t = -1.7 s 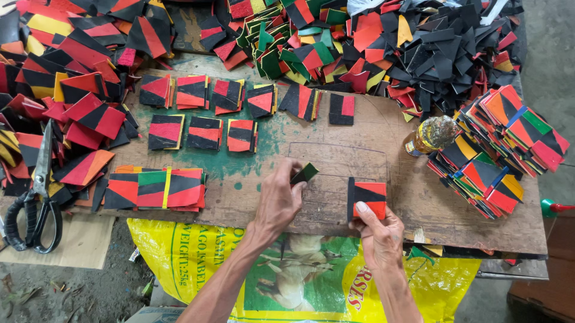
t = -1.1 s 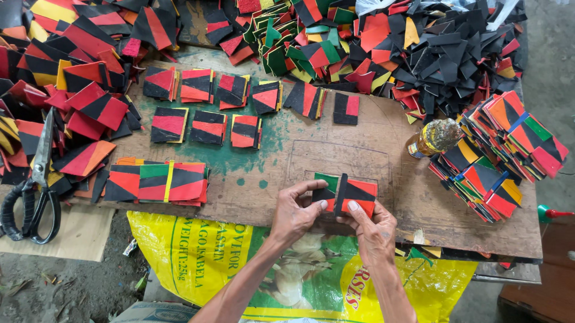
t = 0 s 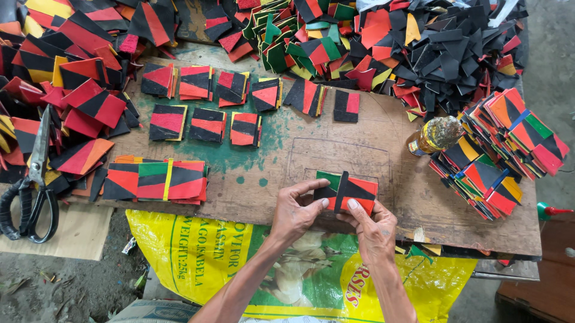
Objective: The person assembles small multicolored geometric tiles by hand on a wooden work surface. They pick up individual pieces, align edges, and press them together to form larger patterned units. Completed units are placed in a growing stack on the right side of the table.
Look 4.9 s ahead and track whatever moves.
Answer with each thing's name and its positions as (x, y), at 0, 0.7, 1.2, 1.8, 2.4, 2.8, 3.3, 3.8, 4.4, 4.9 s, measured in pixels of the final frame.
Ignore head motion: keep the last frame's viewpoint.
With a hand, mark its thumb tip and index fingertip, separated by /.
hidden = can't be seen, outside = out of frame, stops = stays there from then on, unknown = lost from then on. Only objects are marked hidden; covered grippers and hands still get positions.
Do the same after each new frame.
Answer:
green, black and red tile: (327, 189) (327, 188) (327, 188) (328, 188) (326, 187) (325, 194) (325, 197) (325, 197) (325, 199) (322, 202)
orange-red tile with black wedge and edge strip: (358, 196) (357, 195) (357, 195) (358, 196) (357, 198) (353, 207) (353, 212) (352, 212) stops
right hand: (353, 204)/(352, 196) (353, 203)/(352, 195) (353, 203)/(352, 196) (349, 206)/(350, 196) (340, 210)/(348, 197) (348, 205)/(358, 177) (341, 208)/(346, 184) (340, 208)/(345, 185) stops

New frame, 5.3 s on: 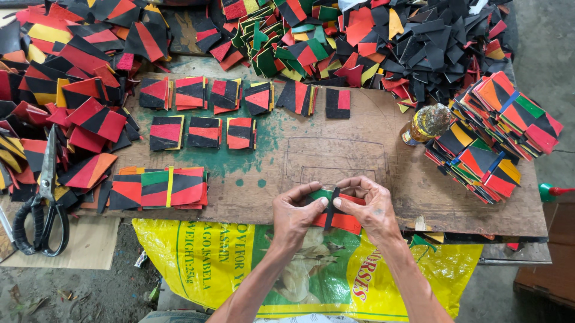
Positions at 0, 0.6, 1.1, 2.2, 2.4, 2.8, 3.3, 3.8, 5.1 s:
green, black and red tile: (319, 201) (318, 202) (317, 203) (321, 195) (322, 198) (317, 198) (321, 185) (367, 181) (363, 177)
orange-red tile with black wedge and edge strip: (347, 213) (347, 213) (346, 214) (347, 215) (347, 218) (346, 215) (353, 198) (399, 186) (398, 183)
black tile with crimson rectangle: (338, 103) (338, 103) (338, 103) (338, 103) (338, 103) (338, 103) (338, 103) (338, 103) (318, 169)
left hand: (325, 201)/(319, 185) (326, 195)/(320, 182) (325, 195)/(319, 182) (330, 205)/(321, 182) (331, 207)/(324, 182) (327, 205)/(319, 183) (330, 191)/(320, 174) (347, 148)/(333, 122) (330, 195)/(318, 167)
right hand: (336, 202)/(338, 186) (337, 201)/(340, 182) (337, 202)/(342, 182) (341, 204)/(337, 200) (339, 204)/(337, 202) (338, 210)/(337, 193) (369, 199)/(362, 178) (388, 186)/(394, 174) (377, 188)/(381, 175)

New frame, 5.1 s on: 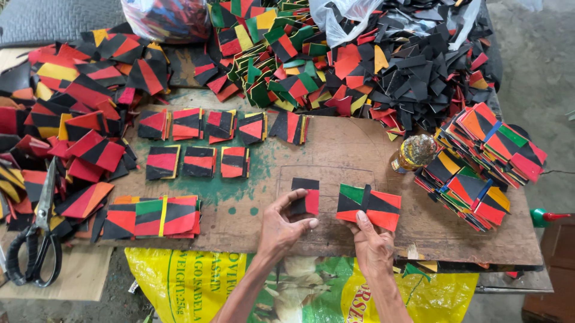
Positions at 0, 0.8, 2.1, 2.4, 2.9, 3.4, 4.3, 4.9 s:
green, black and red tile: (349, 203) (330, 206) (329, 206) (328, 206) (329, 206) (328, 207) (322, 234) (320, 237)
orange-red tile with black wedge and edge strip: (383, 210) (363, 212) (360, 212) (360, 212) (360, 214) (360, 215) (343, 251) (344, 254)
black tile with crimson rectangle: (305, 196) (302, 205) (302, 204) (302, 204) (302, 204) (302, 206) (297, 221) (294, 227)
left hand: (315, 222)/(305, 194) (306, 215)/(305, 198) (308, 220)/(306, 196) (309, 218)/(305, 195) (310, 218)/(304, 195) (313, 216)/(304, 196) (306, 239)/(304, 208) (302, 238)/(300, 212)
right hand: (363, 214)/(366, 201) (336, 220)/(345, 205) (333, 220)/(344, 206) (325, 221)/(337, 208) (323, 220)/(336, 210) (323, 221)/(333, 214) (316, 241)/(312, 200) (314, 241)/(313, 205)

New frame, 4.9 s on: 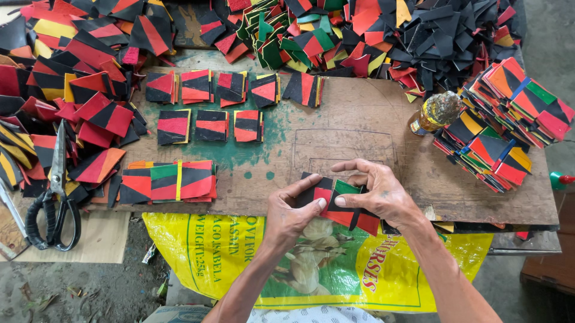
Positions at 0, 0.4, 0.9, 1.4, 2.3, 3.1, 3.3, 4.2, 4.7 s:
green, black and red tile: (342, 202) (341, 203) (338, 206) (335, 209) stops
orange-red tile with black wedge and edge strip: (367, 218) (366, 219) (364, 220) (360, 220) (358, 221) (358, 222) (357, 222) (337, 221) (351, 224)
right hand: (337, 205)/(334, 170) (336, 206)/(334, 173) (334, 205)/(332, 174) (333, 202)/(332, 173) (331, 197)/(334, 169) (332, 198)/(335, 171) (332, 199)/(334, 173) (335, 193)/(340, 192) (332, 193)/(347, 199)

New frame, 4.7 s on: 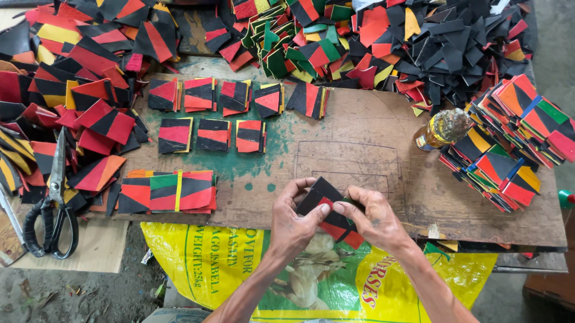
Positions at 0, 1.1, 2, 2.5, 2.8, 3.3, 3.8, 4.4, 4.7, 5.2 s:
green, black and red tile: (337, 223) (339, 194) (323, 173) (323, 173) (323, 173) (323, 173) (239, 179) (164, 191) stops
orange-red tile with black wedge and edge strip: (354, 238) (372, 195) (353, 174) (353, 174) (353, 174) (353, 174) (264, 185) (197, 190) stops
black tile with crimson rectangle: (320, 198) (309, 195) (299, 178) (299, 178) (299, 178) (299, 178) (211, 173) (133, 192) stops
left hand: (328, 206)/(317, 182) (322, 203)/(315, 187) (286, 181)/(273, 159) (296, 184)/(287, 162) (295, 184)/(285, 158) (303, 194)/(297, 177) (195, 180)/(187, 166) (134, 206)/(90, 196) (283, 131)/(284, 112) (316, 99)/(337, 77)
right hand: (336, 205)/(350, 211) (338, 207)/(338, 200) (367, 233)/(363, 223) (321, 193)/(314, 175) (318, 193)/(315, 170) (321, 200)/(313, 170) (356, 192)/(355, 176) (347, 199)/(346, 185) (349, 201)/(350, 189) (353, 201)/(352, 187)

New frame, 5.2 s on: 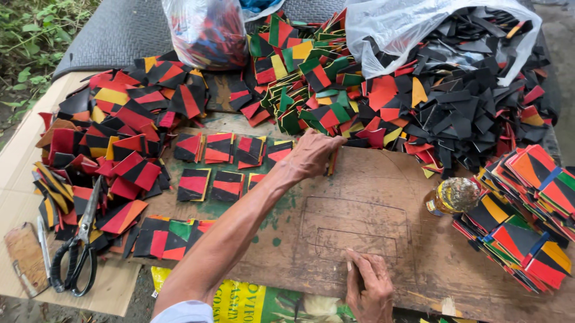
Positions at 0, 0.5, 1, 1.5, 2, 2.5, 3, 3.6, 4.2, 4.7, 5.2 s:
small stack of patterned tiles: (329, 161) (321, 172) (346, 230) (345, 231) stops
black tile with tapered red stripe: (311, 167) (317, 172) (340, 228) (340, 228) (329, 203) (392, 242) (393, 247) (383, 236) (373, 241) (356, 256) (352, 257)
yellow, black and green tile: hidden hidden hidden hidden (340, 232) (340, 232) (344, 231) (341, 228) (308, 240) (322, 252) (322, 254)
left hand: (323, 161)/(343, 142) (332, 172)/(348, 148) (336, 218)/(345, 192) (326, 243)/(339, 226) (320, 201)/(329, 184) (341, 235)/(339, 202) (344, 239)/(342, 210) (342, 235)/(346, 204) (302, 256)/(310, 239) (321, 265)/(324, 252) (320, 264)/(325, 248)
right hand: (354, 264)/(352, 249) (354, 265)/(352, 250) (368, 257)/(369, 248) (367, 244)/(363, 225) (349, 244)/(356, 229) (391, 258)/(401, 243) (387, 259)/(391, 245) (382, 241)/(377, 226) (373, 252)/(373, 238) (353, 267)/(358, 254) (350, 267)/(352, 253)

